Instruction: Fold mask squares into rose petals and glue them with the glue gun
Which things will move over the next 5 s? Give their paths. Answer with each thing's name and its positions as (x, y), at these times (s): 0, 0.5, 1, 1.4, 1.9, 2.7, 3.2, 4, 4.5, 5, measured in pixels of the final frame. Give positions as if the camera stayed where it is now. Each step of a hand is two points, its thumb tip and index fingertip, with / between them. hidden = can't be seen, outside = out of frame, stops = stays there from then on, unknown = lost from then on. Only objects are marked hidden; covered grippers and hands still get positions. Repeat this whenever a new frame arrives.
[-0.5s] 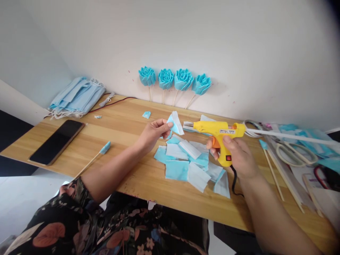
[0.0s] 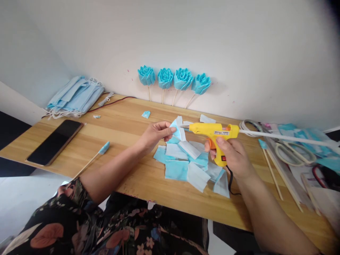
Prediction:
yellow hot glue gun: (216, 135) (215, 134) (215, 134) (216, 134) (217, 134) (216, 135) (215, 134) (220, 132) (254, 140) (251, 155)
folded blue and white mask petal: (178, 129) (178, 129) (178, 130) (178, 130) (176, 124) (177, 126) (176, 125) (174, 122) (174, 121) (179, 125)
left hand: (177, 129)/(171, 135) (178, 130)/(172, 135) (178, 131)/(172, 135) (178, 130)/(173, 135) (176, 125)/(170, 131) (176, 126)/(171, 131) (176, 125)/(170, 131) (173, 123)/(167, 129) (175, 122)/(166, 131) (178, 128)/(170, 133)
right hand: (216, 138)/(208, 147) (213, 137)/(207, 147) (213, 137)/(208, 149) (212, 139)/(207, 150) (216, 138)/(208, 148) (213, 139)/(207, 151) (212, 139)/(207, 152) (222, 133)/(207, 140) (248, 146)/(249, 126) (247, 147)/(240, 132)

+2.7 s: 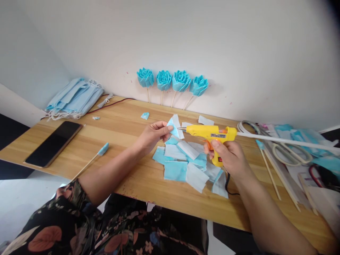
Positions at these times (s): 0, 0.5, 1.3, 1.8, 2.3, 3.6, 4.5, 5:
yellow hot glue gun: (213, 135) (213, 135) (217, 132) (250, 140) (247, 155) (252, 157) stops
folded blue and white mask petal: (175, 127) (175, 126) (173, 123) (173, 122) (178, 126) (182, 132) stops
left hand: (175, 127)/(170, 132) (174, 126)/(169, 132) (171, 124)/(166, 130) (173, 124)/(165, 132) (176, 129)/(169, 134) (181, 134)/(174, 142) stops
right hand: (211, 140)/(205, 152) (210, 140)/(205, 152) (220, 134)/(205, 141) (246, 146)/(246, 127) (244, 148)/(238, 133) (182, 136)/(186, 142) (180, 138)/(188, 119) (184, 137)/(190, 117)

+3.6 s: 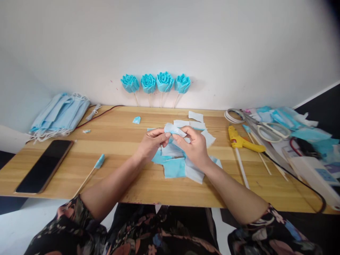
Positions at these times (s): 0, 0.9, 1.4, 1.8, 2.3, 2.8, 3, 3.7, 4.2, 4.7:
left hand: (172, 133)/(167, 141) (172, 132)/(167, 137) (174, 134)/(168, 140) (170, 131)/(165, 136) (174, 135)/(170, 140) (176, 136)/(173, 136) (174, 135)/(170, 136) (171, 131)/(169, 132) (173, 135)/(169, 138) (172, 133)/(167, 131)
right hand: (174, 134)/(179, 139) (173, 136)/(177, 118) (176, 135)/(178, 115) (175, 135)/(182, 114) (175, 135)/(182, 113) (175, 136)/(179, 115) (175, 137)/(178, 115) stops

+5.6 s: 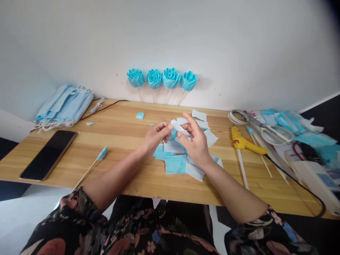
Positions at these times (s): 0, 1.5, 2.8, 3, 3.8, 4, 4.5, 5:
folded blue and white mask petal: (177, 130) (172, 123) (173, 127) (176, 128) (181, 134) (180, 134) (178, 134) (177, 135)
left hand: (174, 125)/(170, 133) (171, 124)/(167, 134) (171, 126)/(166, 133) (174, 129)/(168, 135) (179, 134)/(177, 139) (177, 130)/(177, 137) (175, 130)/(174, 136) (178, 133)/(175, 138)
right hand: (178, 133)/(182, 113) (181, 128)/(183, 111) (181, 132)/(175, 126) (188, 126)/(187, 110) (183, 127)/(183, 114) (183, 127)/(184, 114) (185, 123)/(183, 114) (181, 128)/(181, 114)

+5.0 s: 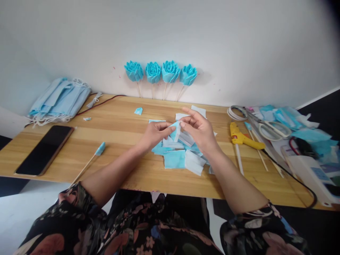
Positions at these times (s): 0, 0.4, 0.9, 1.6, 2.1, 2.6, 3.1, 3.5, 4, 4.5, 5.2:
folded blue and white mask petal: (176, 130) (173, 131) (172, 131) (173, 130) (173, 131) (168, 124) (169, 122) (170, 123) stops
left hand: (177, 128)/(174, 133) (175, 126)/(172, 132) (174, 121)/(170, 131) (174, 124)/(173, 129) (175, 123)/(170, 131) (167, 118)/(164, 124) (169, 119)/(167, 126) (171, 120)/(170, 122) (171, 120)/(170, 123) (170, 119)/(169, 123) (171, 122)/(170, 125)
right hand: (180, 123)/(180, 108) (179, 125)/(179, 108) (181, 126)/(174, 112) (178, 124)/(176, 116) (177, 127)/(177, 115) (179, 126)/(175, 116) (174, 130)/(169, 130) (174, 129)/(172, 126) (174, 129)/(175, 114) (173, 130)/(169, 130) (173, 129)/(172, 131)

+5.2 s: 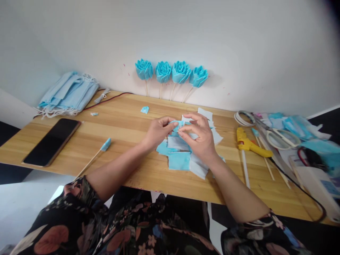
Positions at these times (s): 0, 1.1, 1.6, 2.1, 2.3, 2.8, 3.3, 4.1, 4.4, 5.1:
folded blue and white mask petal: (178, 125) (183, 126) (181, 124) (181, 126) (182, 125) (182, 121) (180, 123) (187, 123) (184, 123) (183, 124)
left hand: (179, 123)/(177, 126) (182, 122)/(179, 128) (180, 125)/(175, 131) (180, 128)/(174, 133) (181, 126)/(177, 130) (182, 127)/(176, 131) (180, 126)/(174, 130) (184, 126)/(181, 126) (183, 130)/(177, 133) (181, 129)/(176, 132)
right hand: (180, 130)/(179, 132) (184, 127)/(184, 114) (183, 127)/(183, 115) (183, 129)/(182, 115) (183, 130)/(180, 116) (184, 127)/(183, 115) (226, 105)/(219, 119) (186, 125)/(192, 132) (187, 123)/(188, 130) (203, 114)/(199, 130)

